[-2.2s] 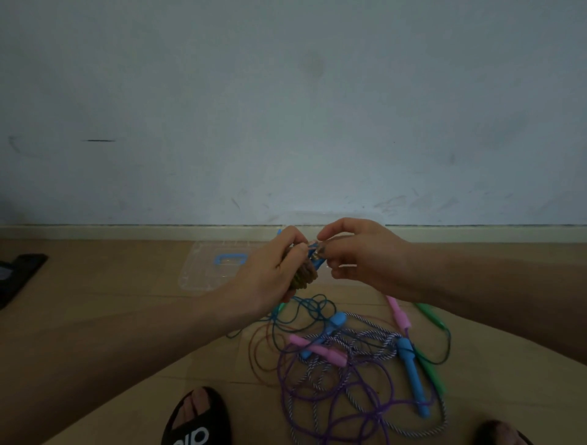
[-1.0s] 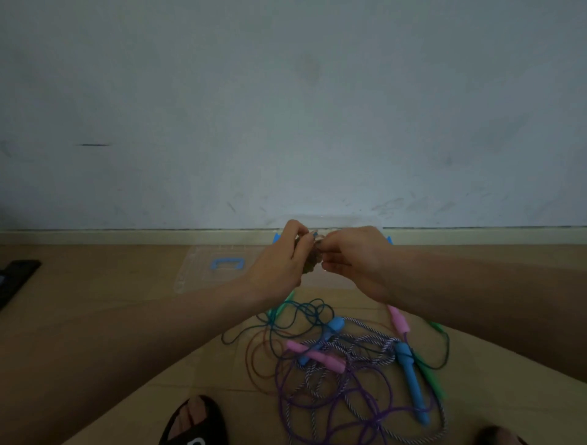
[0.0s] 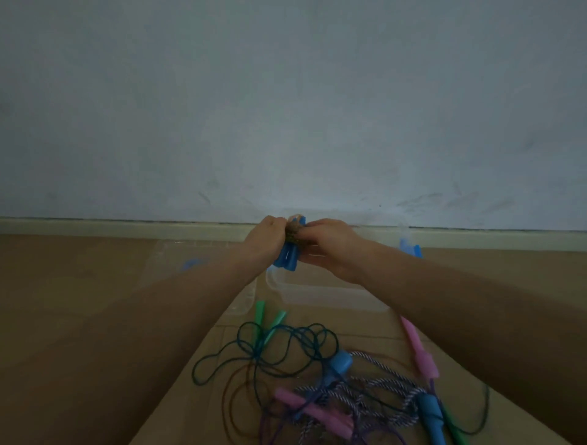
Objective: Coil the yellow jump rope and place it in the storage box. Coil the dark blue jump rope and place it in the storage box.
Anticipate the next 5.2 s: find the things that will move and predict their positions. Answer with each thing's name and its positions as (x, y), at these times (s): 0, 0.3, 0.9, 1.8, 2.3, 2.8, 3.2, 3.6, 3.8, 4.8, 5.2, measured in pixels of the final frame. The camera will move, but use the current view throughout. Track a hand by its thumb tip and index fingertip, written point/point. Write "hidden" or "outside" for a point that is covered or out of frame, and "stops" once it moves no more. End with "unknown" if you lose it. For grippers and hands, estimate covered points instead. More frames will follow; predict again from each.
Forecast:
yellow jump rope with blue handles: (292, 240) (304, 253) (297, 269) (294, 277) stops
dark blue jump rope with green handles: (286, 347) (286, 347) (286, 347) (286, 347) (276, 353) (272, 349) (278, 351) (297, 362) (328, 386) (318, 418) (335, 369)
left hand: (279, 219)/(284, 235) (294, 248)/(277, 232) (288, 262)/(283, 236) (235, 347)/(249, 322) (259, 345)/(270, 325) (242, 341)/(259, 319) (258, 338)/(262, 325) (307, 391)/(305, 305) (356, 374)/(340, 347) (358, 406)/(322, 426) (332, 402)/outside
right hand: (291, 234)/(293, 231) (303, 250)/(308, 249) (302, 255)/(311, 261) (305, 375)/(303, 359) (306, 370)/(301, 352) (302, 378)/(295, 360) (316, 368)/(307, 350) (295, 325)/(302, 312) (326, 323)/(332, 317) (353, 373)/(368, 397) (384, 337)/(375, 335)

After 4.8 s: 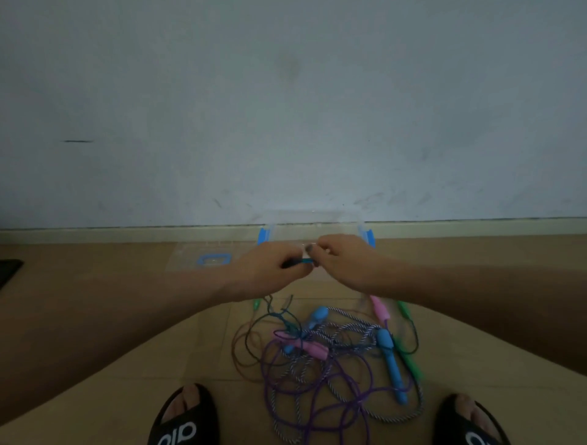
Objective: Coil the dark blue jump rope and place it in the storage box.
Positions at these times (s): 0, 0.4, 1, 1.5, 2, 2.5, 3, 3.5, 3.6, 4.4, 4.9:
dark blue jump rope with green handles: (295, 289) (306, 271) (310, 278) (314, 273) (315, 301) (315, 283) (310, 278) (311, 294) (311, 294) (316, 292) (319, 294)
left hand: (312, 263)/(295, 275) (298, 258)/(278, 276) (290, 270)/(267, 283) (287, 269)/(264, 282) (303, 261)/(290, 279) (292, 269)/(283, 289) (280, 265)/(277, 282) (293, 285)/(287, 283) (291, 280)/(287, 280) (294, 280)/(290, 271) (296, 286)/(293, 273)
right hand: (307, 242)/(318, 263) (330, 246)/(329, 254) (339, 243)/(345, 259) (340, 250)/(362, 264) (296, 248)/(307, 265) (316, 248)/(333, 262) (327, 256)/(339, 269) (300, 277)/(301, 280) (301, 277)/(301, 279) (302, 273)/(303, 281) (301, 271)/(302, 279)

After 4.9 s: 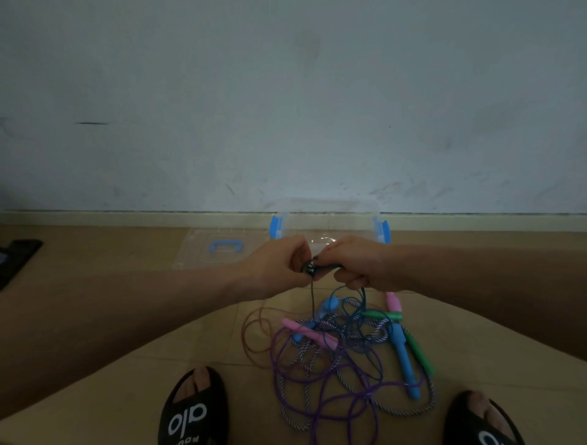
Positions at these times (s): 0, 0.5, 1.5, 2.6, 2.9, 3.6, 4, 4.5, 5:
dark blue jump rope with green handles: (332, 284) (325, 278) (321, 291) (321, 280) (322, 280) (326, 280) stops
left hand: (310, 276)/(306, 263) (316, 268)/(309, 256) (302, 280)/(307, 277) (293, 270)/(301, 268) (296, 262)/(305, 264) (315, 253)/(311, 251) (309, 249)/(304, 253) (308, 251)/(304, 253) (297, 248)/(302, 256)
right hand: (315, 261)/(316, 269) (323, 248)/(321, 251) (307, 275)/(306, 270) (306, 265)/(313, 260) (310, 257)/(314, 254) (318, 249)/(315, 258) (325, 248)/(320, 258) (313, 247)/(311, 263) (323, 243)/(321, 261)

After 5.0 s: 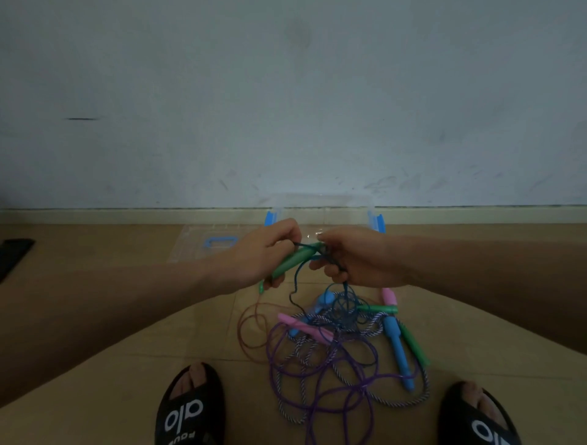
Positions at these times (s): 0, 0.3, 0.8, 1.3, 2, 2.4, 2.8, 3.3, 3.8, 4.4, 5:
left hand: (290, 243)/(295, 250) (293, 245)/(295, 251) (317, 236)/(299, 251) (310, 251)/(309, 251) (302, 265)/(296, 259) (282, 258)/(277, 257) (284, 250)/(281, 253) (284, 248)/(286, 243) (284, 234)/(286, 237) (293, 227)/(286, 237) (284, 238)/(278, 241)
right hand: (316, 238)/(314, 255) (308, 237)/(306, 255) (317, 244)/(313, 254) (306, 240)/(308, 263) (305, 262)/(298, 271) (322, 251)/(314, 260) (317, 252)/(308, 257) (323, 239)/(313, 245) (327, 235)/(314, 238) (316, 242)/(312, 259) (325, 230)/(326, 233)

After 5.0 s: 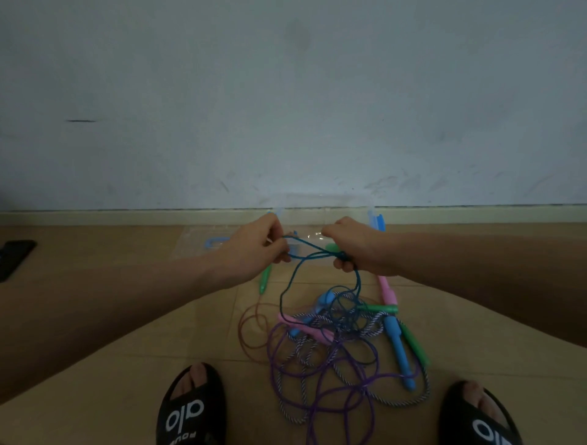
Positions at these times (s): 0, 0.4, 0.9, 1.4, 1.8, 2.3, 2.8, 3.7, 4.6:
dark blue jump rope with green handles: (323, 266) (321, 261) (318, 261) (320, 260) (314, 259) (310, 254) (306, 256) (315, 260) (310, 260)
left hand: (284, 238)/(278, 241) (277, 223)/(275, 221) (284, 224)/(280, 226) (276, 254)/(259, 260) (295, 279)/(299, 247) (268, 255)/(250, 268) (288, 247)/(275, 260) (285, 253)/(273, 261) (286, 265)/(277, 262)
right hand: (324, 230)/(326, 233) (328, 226)/(327, 239) (329, 221)/(329, 245) (314, 239)/(321, 253) (302, 239)/(297, 242) (358, 245)/(361, 252) (310, 243)/(314, 248) (313, 253)/(317, 255) (304, 257)/(313, 273)

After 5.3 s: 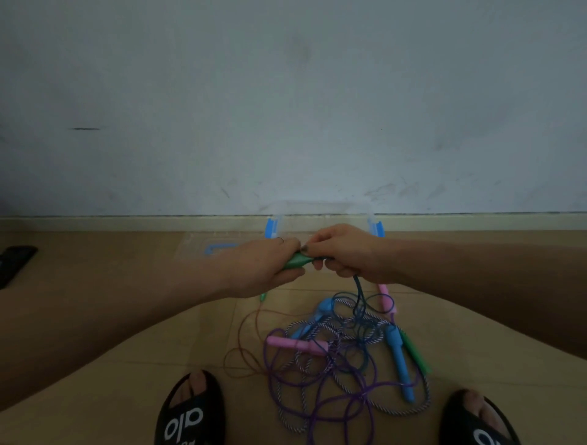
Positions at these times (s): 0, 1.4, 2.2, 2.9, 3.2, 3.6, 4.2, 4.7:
dark blue jump rope with green handles: (316, 264) (309, 244) (290, 263) (315, 239) (291, 236) (287, 244) (295, 261) (309, 259)
left hand: (304, 272)/(292, 261) (303, 254)/(291, 261) (301, 282)/(282, 263) (320, 246)/(299, 246) (296, 232)/(277, 239) (286, 249)/(275, 245) (302, 268)/(295, 249) (315, 277)/(311, 240)
right hand: (305, 251)/(309, 257) (319, 218)/(316, 239) (292, 270)/(303, 281) (315, 238)/(312, 240) (300, 246)/(298, 271) (287, 249)/(292, 265) (274, 233)/(292, 248) (291, 229)/(309, 239)

